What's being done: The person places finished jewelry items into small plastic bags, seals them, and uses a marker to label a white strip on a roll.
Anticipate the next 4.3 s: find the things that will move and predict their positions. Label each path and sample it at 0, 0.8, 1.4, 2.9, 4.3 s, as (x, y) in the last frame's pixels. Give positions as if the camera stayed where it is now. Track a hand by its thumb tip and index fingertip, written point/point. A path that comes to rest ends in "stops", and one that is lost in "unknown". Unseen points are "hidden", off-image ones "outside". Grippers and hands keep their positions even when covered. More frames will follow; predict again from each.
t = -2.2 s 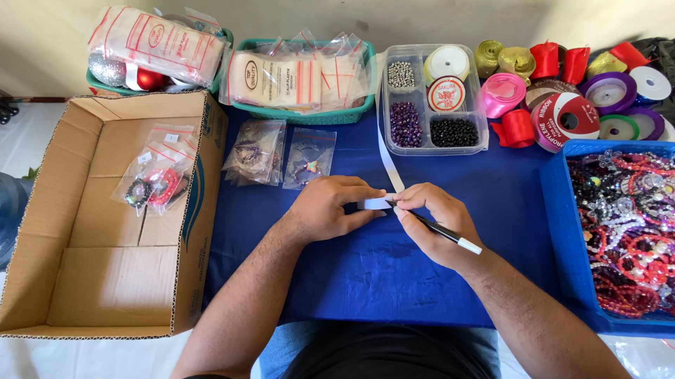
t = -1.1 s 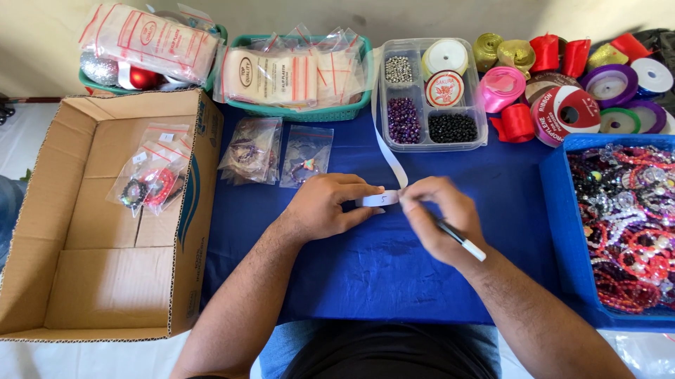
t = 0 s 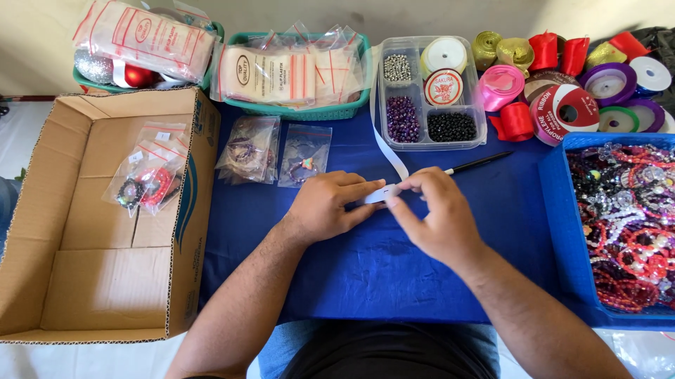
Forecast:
roll of white label strip: (379, 195) (378, 193) (376, 181) (363, 171) (363, 171)
small bag with multicolored bead bracelet: (305, 157) (305, 157) (305, 157) (369, 210) (376, 221)
left hand: (374, 208)/(384, 183) (376, 206)/(387, 183) (371, 197)/(379, 171) (373, 189)/(382, 192) (379, 203)/(383, 205)

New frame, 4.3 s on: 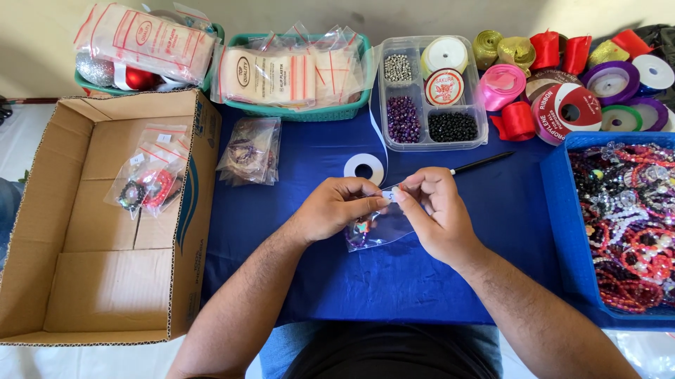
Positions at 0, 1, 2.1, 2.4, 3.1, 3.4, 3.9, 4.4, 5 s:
black marker with white cap: (478, 163) (478, 163) (480, 167) (517, 217) (449, 228) stops
roll of white label strip: (364, 171) (364, 171) (377, 185) (387, 202) stops
small bag with multicolored bead bracelet: (377, 221) (137, 189) (126, 194) stops
small white numbered sticker: (389, 196) hidden (133, 163) stops
left hand: (380, 203)/(384, 205) (141, 170)/(121, 164) (372, 210)/(372, 189) (382, 217)/(384, 198) (388, 215)/(391, 190) stops
right hand: (400, 198)/(411, 183) (411, 190)/(423, 173) (488, 172)/(491, 161) (492, 181)/(484, 177) (417, 212)/(413, 200) (415, 212)/(416, 202) (412, 209)/(417, 204) stops

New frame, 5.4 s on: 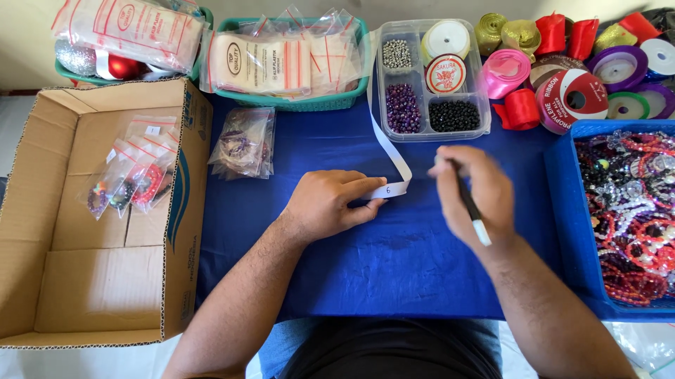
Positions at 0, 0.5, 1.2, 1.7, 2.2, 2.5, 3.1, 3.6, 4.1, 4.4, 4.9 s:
black marker with white cap: (467, 199) (472, 168) (479, 164) stops
roll of white label strip: (385, 191) (385, 190) (382, 193) (383, 181) (384, 178) (382, 180) (365, 154) (351, 147) stops
small bag with purple bead bracelet: (244, 142) (244, 142) (244, 142) (244, 142) (244, 142) (244, 142) (244, 142) (244, 142) (259, 123) (325, 154) (376, 212)
small white numbered sticker: (388, 189) (387, 189) (393, 185) (396, 180) (394, 179) (396, 175) (401, 169) (401, 169) (395, 169) (392, 187) (388, 192)
left hand: (378, 206)/(382, 183) (378, 204)/(381, 180) (379, 211)/(381, 184) (378, 202)/(384, 176) (378, 201)/(384, 175) (375, 201)/(381, 176) (364, 176)/(364, 156) (328, 144)/(320, 129) (255, 117)/(252, 118) (293, 129)/(309, 129) (380, 194)/(387, 196)
right hand: (440, 167)/(446, 152) (493, 173)/(501, 146) (387, 195)/(398, 176) (390, 190)/(402, 172) (390, 187)/(404, 176) (393, 187)/(404, 179) (407, 179)/(413, 173) (402, 184)/(411, 172) (398, 187)/(407, 175) (402, 192)/(411, 187) (398, 192)/(404, 189)

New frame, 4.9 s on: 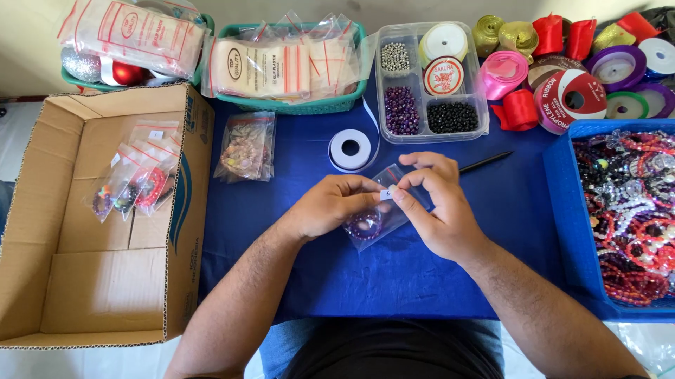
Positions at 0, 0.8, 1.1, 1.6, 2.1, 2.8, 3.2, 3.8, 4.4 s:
black marker with white cap: (478, 163) (478, 163) (478, 163) (478, 163) (478, 163) (478, 163) (468, 172) (403, 194) (411, 200)
roll of white label strip: (350, 148) (350, 148) (350, 148) (350, 148) (350, 148) (350, 148) (354, 150) (365, 198) (372, 195)
small bag with purple bead bracelet: (374, 214) (375, 215) (376, 215) (362, 215) (89, 163) (109, 174) (120, 180) stops
small white numbered sticker: (386, 194) (386, 190) (390, 193) (360, 191) (72, 131) (98, 147) (114, 156) stops
left hand: (379, 196)/(387, 197) (381, 200)/(391, 202) (382, 201)/(390, 205) (359, 201)/(366, 206) (91, 138)/(104, 136) (235, 69)/(225, 61) (340, 182)/(350, 155) (363, 219)/(360, 201) (363, 210)/(371, 190)
right hand: (397, 194)/(403, 191) (393, 194)/(402, 188) (401, 190)/(412, 175) (415, 181)/(423, 165) (409, 183)/(416, 169) (433, 157)/(447, 148) (462, 156)/(480, 162) (390, 216)/(380, 183) (393, 210)/(393, 188)

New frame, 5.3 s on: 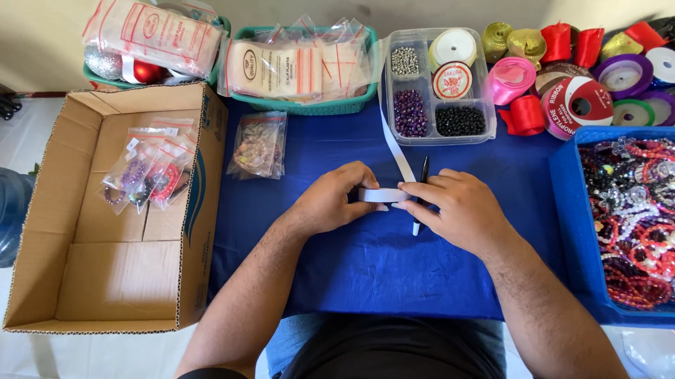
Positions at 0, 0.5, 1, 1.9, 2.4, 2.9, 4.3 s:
black marker with white cap: (421, 196) (425, 182) (450, 211) (439, 222) (440, 226) (443, 225) (484, 160)
small white numbered sticker: hidden hidden hidden hidden hidden (384, 199) (394, 185)
right hand: (404, 209)/(403, 190) (416, 218)/(414, 167) (414, 204)/(405, 191) (401, 211)/(402, 203) (400, 216)/(402, 210) (402, 208)/(405, 204) (388, 195)/(403, 177)

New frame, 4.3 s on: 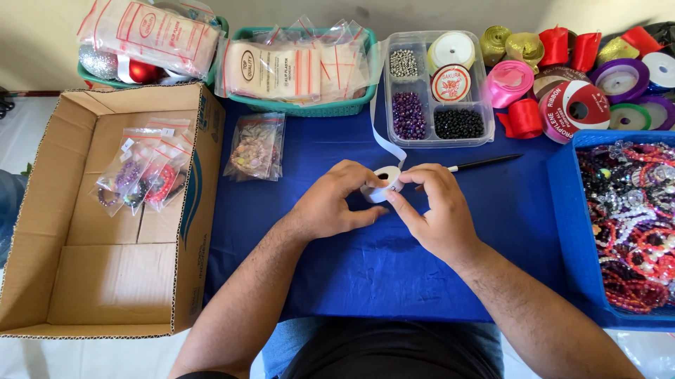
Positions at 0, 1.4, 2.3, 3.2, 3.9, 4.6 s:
roll of white label strip: (383, 183) (357, 155) stops
small bag with pink bead bracelet: (255, 146) (255, 146) (261, 130) (364, 195) (381, 217) (386, 216)
small white numbered sticker: (394, 186) (412, 168) (390, 164) (401, 190) (386, 192) (391, 194)
left hand: (378, 215)/(382, 184) (362, 181)/(362, 162) (281, 148)/(265, 135) (349, 162)/(354, 160) (376, 204)/(390, 196) (383, 202)/(388, 201)
right hand: (389, 196)/(403, 178) (420, 177)/(418, 171) (387, 193)/(397, 168) (407, 190)/(420, 187) (397, 196)/(398, 193) (404, 190)/(412, 178)

